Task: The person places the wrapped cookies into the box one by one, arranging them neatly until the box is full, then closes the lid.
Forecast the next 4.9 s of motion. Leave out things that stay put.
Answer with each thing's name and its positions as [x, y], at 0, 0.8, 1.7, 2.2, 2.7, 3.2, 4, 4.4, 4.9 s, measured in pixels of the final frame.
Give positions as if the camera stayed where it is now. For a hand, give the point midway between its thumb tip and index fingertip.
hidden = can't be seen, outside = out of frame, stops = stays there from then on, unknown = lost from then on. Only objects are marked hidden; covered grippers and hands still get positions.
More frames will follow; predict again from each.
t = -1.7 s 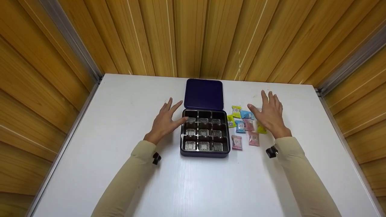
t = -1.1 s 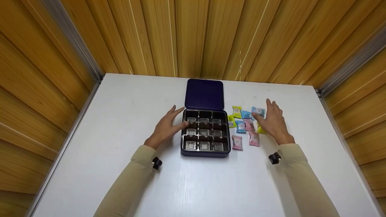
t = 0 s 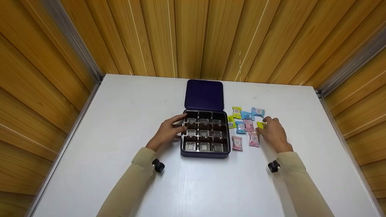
yellow wrapped cookie: [261, 127] [262, 126] [266, 124] [266, 123] [263, 121] [257, 117] [241, 114] [229, 117] [219, 119]
right hand: [264, 128] [267, 128] [271, 126] [271, 124] [268, 121] [261, 118] [245, 117] [234, 119] [225, 121]

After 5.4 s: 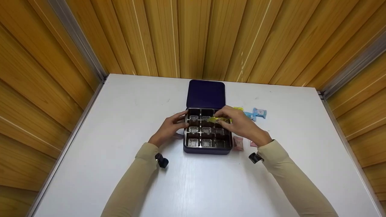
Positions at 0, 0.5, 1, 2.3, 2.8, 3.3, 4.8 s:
yellow wrapped cookie: [214, 120] [207, 123] [202, 126] [194, 135] [193, 138] stops
right hand: [220, 122] [213, 125] [206, 127] [196, 138] [196, 141] [195, 141] [198, 133]

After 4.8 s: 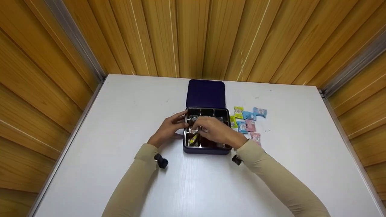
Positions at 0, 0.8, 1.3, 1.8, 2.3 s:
right hand: [198, 134] [214, 117] [224, 109] [233, 104] [236, 102]

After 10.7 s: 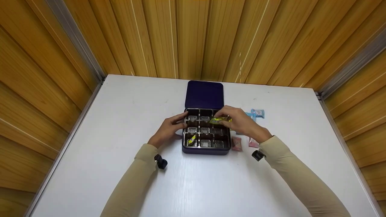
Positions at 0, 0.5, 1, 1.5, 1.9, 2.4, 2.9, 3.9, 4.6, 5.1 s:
yellow wrapped cookie: [216, 121] [212, 126] [209, 133] [208, 136] [207, 137] [207, 138] stops
right hand: [220, 123] [216, 129] [213, 135] [210, 139] [209, 141] [209, 143] [208, 143] [208, 144] [210, 141] [212, 137]

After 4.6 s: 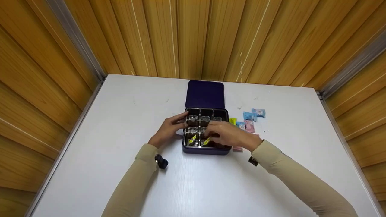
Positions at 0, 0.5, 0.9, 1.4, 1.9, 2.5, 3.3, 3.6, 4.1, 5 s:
right hand: [210, 140] [213, 136] [218, 130] [226, 124] [231, 121] [236, 120] [235, 121] [234, 121] [235, 124] [234, 126]

